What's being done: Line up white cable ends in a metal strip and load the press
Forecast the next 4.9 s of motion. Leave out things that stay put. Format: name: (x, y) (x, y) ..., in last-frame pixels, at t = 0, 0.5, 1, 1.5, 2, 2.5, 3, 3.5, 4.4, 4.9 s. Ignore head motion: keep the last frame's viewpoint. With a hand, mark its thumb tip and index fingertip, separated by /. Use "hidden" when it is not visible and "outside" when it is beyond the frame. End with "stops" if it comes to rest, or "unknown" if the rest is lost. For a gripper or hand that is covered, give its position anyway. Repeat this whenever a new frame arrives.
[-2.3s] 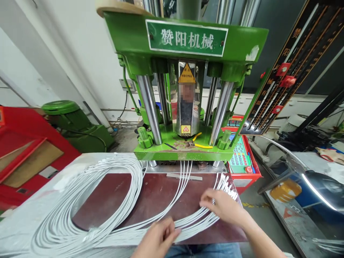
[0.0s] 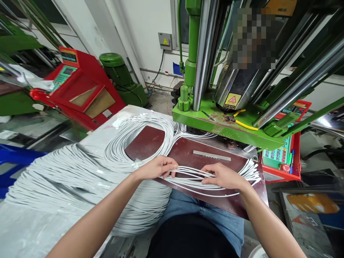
bunch of four white cables: (189, 171) (184, 172) (213, 181) (236, 193) (225, 197) (220, 196) (214, 197) stops
left hand: (179, 166)/(177, 174) (167, 162)/(162, 171) (194, 185)/(190, 191) (239, 201)/(239, 210) (233, 179)/(233, 182) (224, 175)/(224, 179) (226, 175)/(222, 181) (226, 174)/(221, 179) (226, 172)/(222, 174) (223, 172)/(220, 177)
right hand: (202, 182)/(201, 178) (203, 191)/(196, 176) (248, 166)/(246, 174) (227, 155)/(218, 157) (226, 152)/(213, 162) (214, 156)/(214, 152) (223, 154)/(215, 149) (221, 157)/(214, 152) (221, 158)/(214, 155) (220, 158)/(212, 155)

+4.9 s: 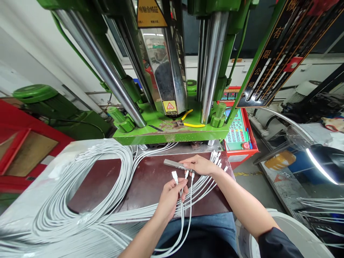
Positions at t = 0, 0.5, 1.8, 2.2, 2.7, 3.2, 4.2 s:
bunch of four white cables: (153, 151) (153, 151) (153, 151) (153, 151) (153, 151) (153, 151) (170, 161)
left hand: (188, 179)/(188, 184) (185, 177)/(185, 180) (178, 178)/(180, 179) (179, 176)/(180, 180) (186, 182)/(186, 191) (162, 168)/(163, 168) (181, 154)/(178, 153)
right hand: (183, 165)/(177, 165) (183, 165)/(178, 163) (185, 166)/(179, 165) (184, 166)/(178, 164) (186, 164)/(180, 164) (183, 170)/(182, 167) (181, 159)/(184, 159)

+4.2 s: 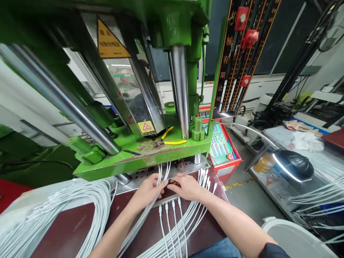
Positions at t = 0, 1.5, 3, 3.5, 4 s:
flat metal strip: hidden (165, 168) (169, 199) (187, 202) (198, 208)
bunch of four white cables: (156, 192) (169, 212) outside outside outside
white plastic runner scrap: hidden (161, 176) (169, 213) (195, 205) (224, 226)
left hand: (167, 181)/(165, 180) (157, 191)/(172, 195) (162, 194)/(157, 218) (173, 195)/(166, 223) (189, 195)/(181, 229)
right hand: (168, 186)/(171, 185) (171, 156)/(172, 159) (173, 215)/(168, 197) (198, 199)/(196, 201) (240, 219)/(237, 224)

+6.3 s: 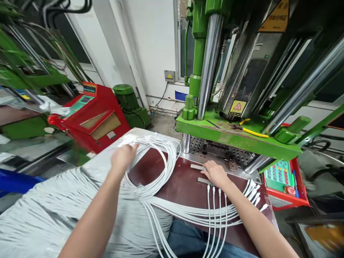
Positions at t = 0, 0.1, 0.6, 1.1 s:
flat metal strip: (209, 182) (209, 182) (214, 182) (222, 175)
flat metal strip: (200, 168) (201, 164) (210, 167) (210, 167)
bunch of four white cables: (218, 220) (218, 220) (218, 220) (227, 220)
left hand: (142, 140)/(138, 149) (155, 150)/(152, 160) (202, 184)/(202, 176) (213, 172)/(212, 167)
right hand: (203, 170)/(206, 168) (203, 169)/(206, 167) (224, 176)/(223, 178) (234, 184)/(229, 178)

